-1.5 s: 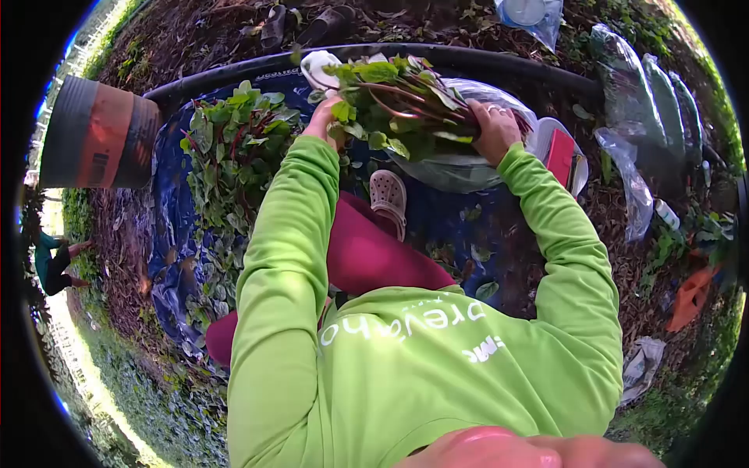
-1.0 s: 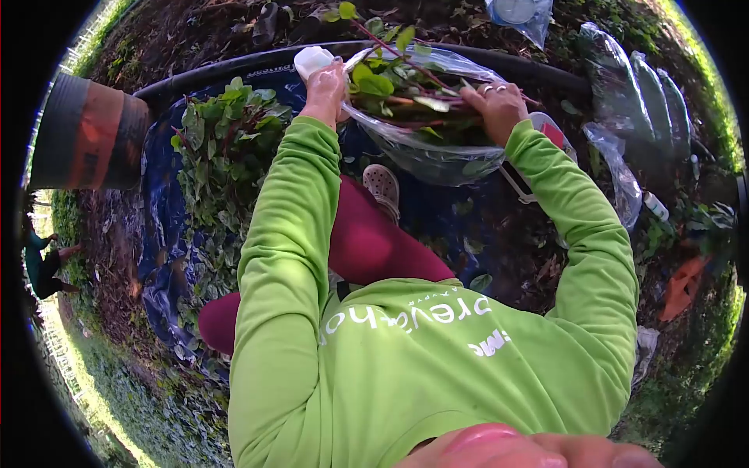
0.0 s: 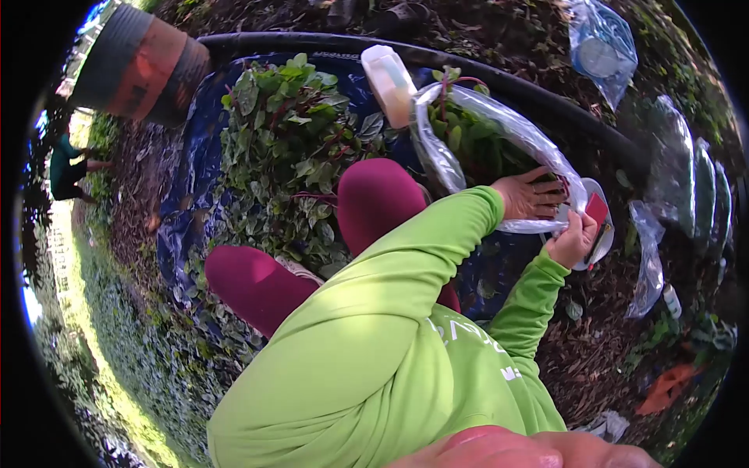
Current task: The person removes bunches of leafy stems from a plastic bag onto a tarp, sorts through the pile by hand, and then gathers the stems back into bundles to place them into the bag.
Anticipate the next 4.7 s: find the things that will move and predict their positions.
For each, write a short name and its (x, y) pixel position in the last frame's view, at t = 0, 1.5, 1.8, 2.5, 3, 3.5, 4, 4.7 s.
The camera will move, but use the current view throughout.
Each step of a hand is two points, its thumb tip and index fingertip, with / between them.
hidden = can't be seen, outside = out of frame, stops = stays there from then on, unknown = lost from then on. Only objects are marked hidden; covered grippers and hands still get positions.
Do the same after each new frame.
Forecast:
clear plastic bag of greens: (491, 152) (474, 135) stops
white plastic jug: (389, 85) (358, 80) (381, 76) stops
pile of leafy stems: (290, 129) (290, 129) (290, 129) (303, 138) (286, 153) (292, 165) (308, 167) (311, 154)
left hand: (533, 216)/(554, 213) (223, 136)/(223, 144) (231, 120)/(229, 122) (268, 138)/(271, 132) (282, 160)/(275, 159) (301, 186)/(282, 173) (304, 232)/(298, 226) (323, 199)/(293, 172)
right hand: (574, 211)/(578, 214) (317, 92)/(319, 73) (269, 82)/(286, 55) (344, 129)/(351, 124) (235, 112)/(236, 91) (278, 148)/(294, 128) (315, 222)/(298, 193) (336, 136)/(326, 142)

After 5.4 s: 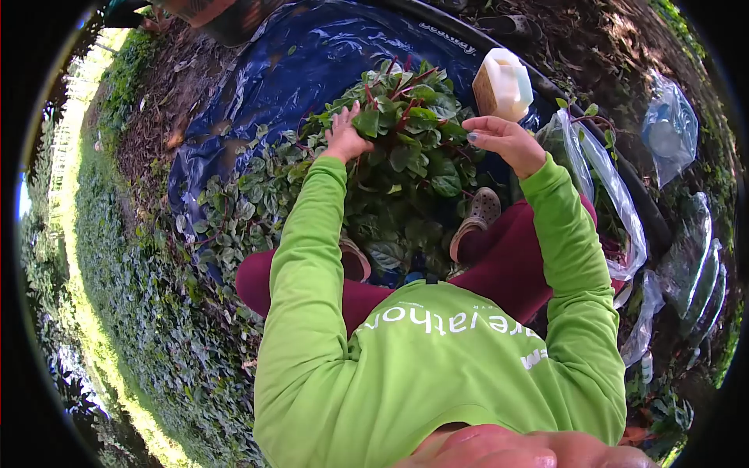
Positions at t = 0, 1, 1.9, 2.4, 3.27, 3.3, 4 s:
small bundle of red-stemmed greens: hidden hidden (418, 192) (417, 194) (419, 210) stops
left hand: (375, 147)/(359, 102) (327, 126)/(327, 120) (384, 85)/(373, 86) (385, 87)/(381, 88) (356, 128)/(349, 121) (349, 126)/(344, 119) (379, 172)/(378, 162)
right hand: (472, 135)/(463, 122) (443, 147)/(441, 130) (425, 186)/(420, 179) (429, 187)/(424, 182) (421, 197)/(416, 190) (422, 197)/(417, 190) (429, 196)/(422, 193)

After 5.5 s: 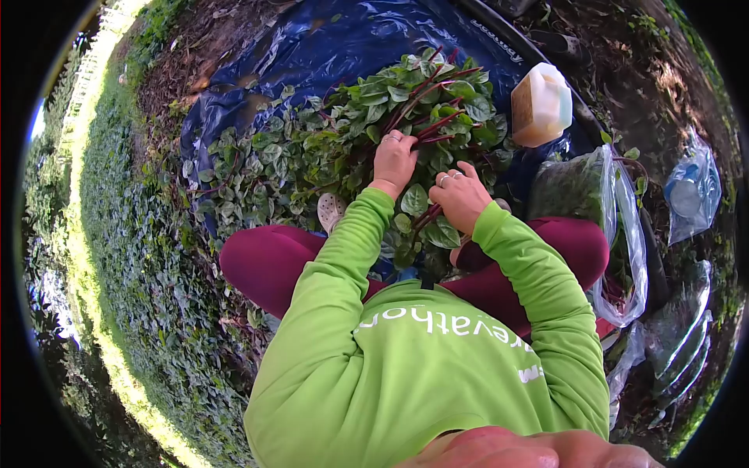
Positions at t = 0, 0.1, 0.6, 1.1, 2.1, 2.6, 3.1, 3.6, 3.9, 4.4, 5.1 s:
small bundle of red-stemmed greens: (431, 214) (431, 213) (431, 203) (429, 202) (423, 207) (427, 203) (418, 220) (407, 257) (417, 263) (422, 239) (412, 229)
left hand: (415, 149)/(413, 141) (410, 148)/(410, 142) (422, 161)/(423, 148) (410, 129)/(406, 122) (400, 160)/(405, 143) (397, 191)/(409, 178) (417, 190)/(419, 193) (323, 161)/(327, 160) (412, 206)/(415, 196) (402, 205)/(411, 191) (394, 195)/(402, 186)
right hand: (446, 203)/(439, 199) (446, 202)/(439, 199) (444, 190)/(440, 185) (444, 192)/(440, 189) (434, 201)/(430, 195) (443, 188)/(440, 184) (428, 210)/(424, 201) (425, 251)/(420, 244) (435, 256)/(433, 252) (439, 231)/(439, 224) (435, 227)/(428, 220)

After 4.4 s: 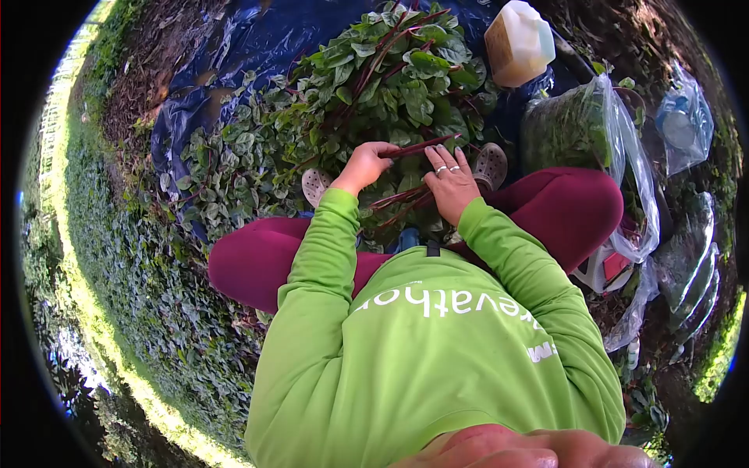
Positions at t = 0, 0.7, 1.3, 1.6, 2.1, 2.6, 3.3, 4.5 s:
small bundle of red-stemmed greens: (418, 197) (405, 188) (432, 155) (433, 171) (434, 171) (432, 176) (434, 180) (422, 159)
left hand: (389, 164)/(397, 148) (379, 155)/(386, 144) (387, 159)/(402, 159) (447, 76)/(451, 60) (448, 51)/(448, 51) (446, 50)/(415, 35) (435, 38)/(422, 37) (377, 56)/(375, 47)
right hand: (435, 185)/(433, 178) (430, 181)/(422, 175) (451, 147)/(445, 139) (441, 158)/(441, 155) (443, 158)/(443, 155) (442, 164)/(441, 160) (443, 166)/(445, 164) (441, 149)/(438, 144)

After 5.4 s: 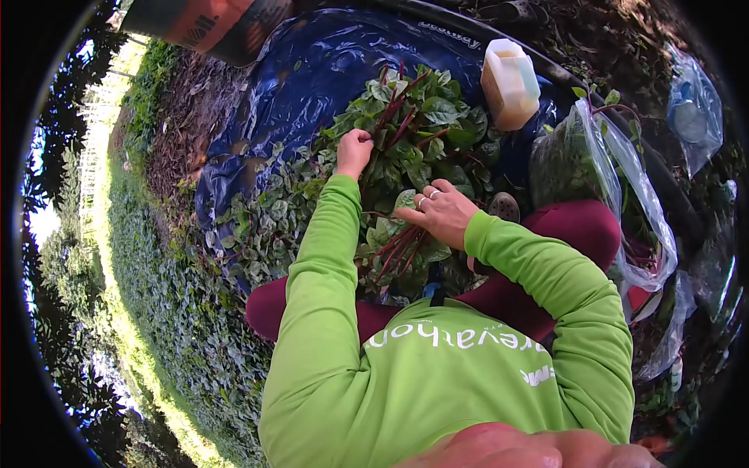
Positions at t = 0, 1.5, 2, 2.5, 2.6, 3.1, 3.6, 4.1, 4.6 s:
small bundle of red-stemmed greens: (412, 234) (420, 222) (417, 224) (415, 226) (418, 225) (419, 225) (421, 226) (412, 239) (426, 240)
left hand: (370, 141)/(366, 136) (392, 145)/(384, 140) (386, 155)/(386, 146) (399, 196)/(409, 181) (408, 210)/(419, 201) (389, 153)/(385, 148) (395, 212)/(404, 205) (392, 207)/(395, 212) (412, 204)/(417, 205)
right hand: (427, 221)/(419, 215) (435, 205)/(429, 198) (435, 206)/(432, 202) (426, 209)/(419, 202) (428, 209)/(422, 202) (434, 211)/(432, 205) (433, 209)/(425, 198) (425, 228)/(414, 219) (429, 231)/(424, 225)

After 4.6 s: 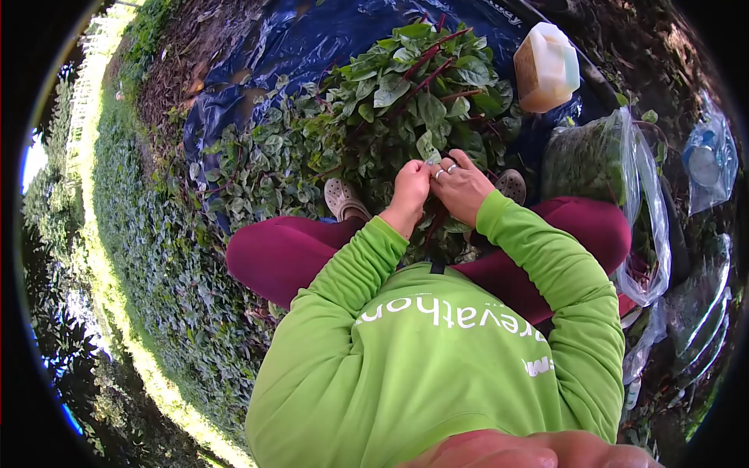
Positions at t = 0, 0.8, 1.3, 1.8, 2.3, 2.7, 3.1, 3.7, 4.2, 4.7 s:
small bundle of red-stemmed greens: (435, 201) (436, 180) (436, 180) (434, 174) (429, 187) (413, 197) (419, 201) (435, 203) (438, 166) (435, 154)
left hand: (427, 160)/(430, 162) (417, 106)/(413, 103) (411, 78)/(409, 71) (412, 101)/(411, 96) (405, 153)/(415, 153) (405, 164)/(424, 143) (419, 166)/(420, 168) (431, 132)/(428, 122) (447, 185)/(434, 151) (433, 68)/(430, 59)
right hand: (444, 192)/(439, 185) (450, 160)/(446, 150) (454, 159)/(449, 151) (449, 156)/(448, 144) (447, 177)/(442, 167) (436, 194)/(424, 178) (432, 204)/(429, 199) (449, 188)/(439, 183) (455, 159)/(448, 145) (461, 147)/(457, 139)

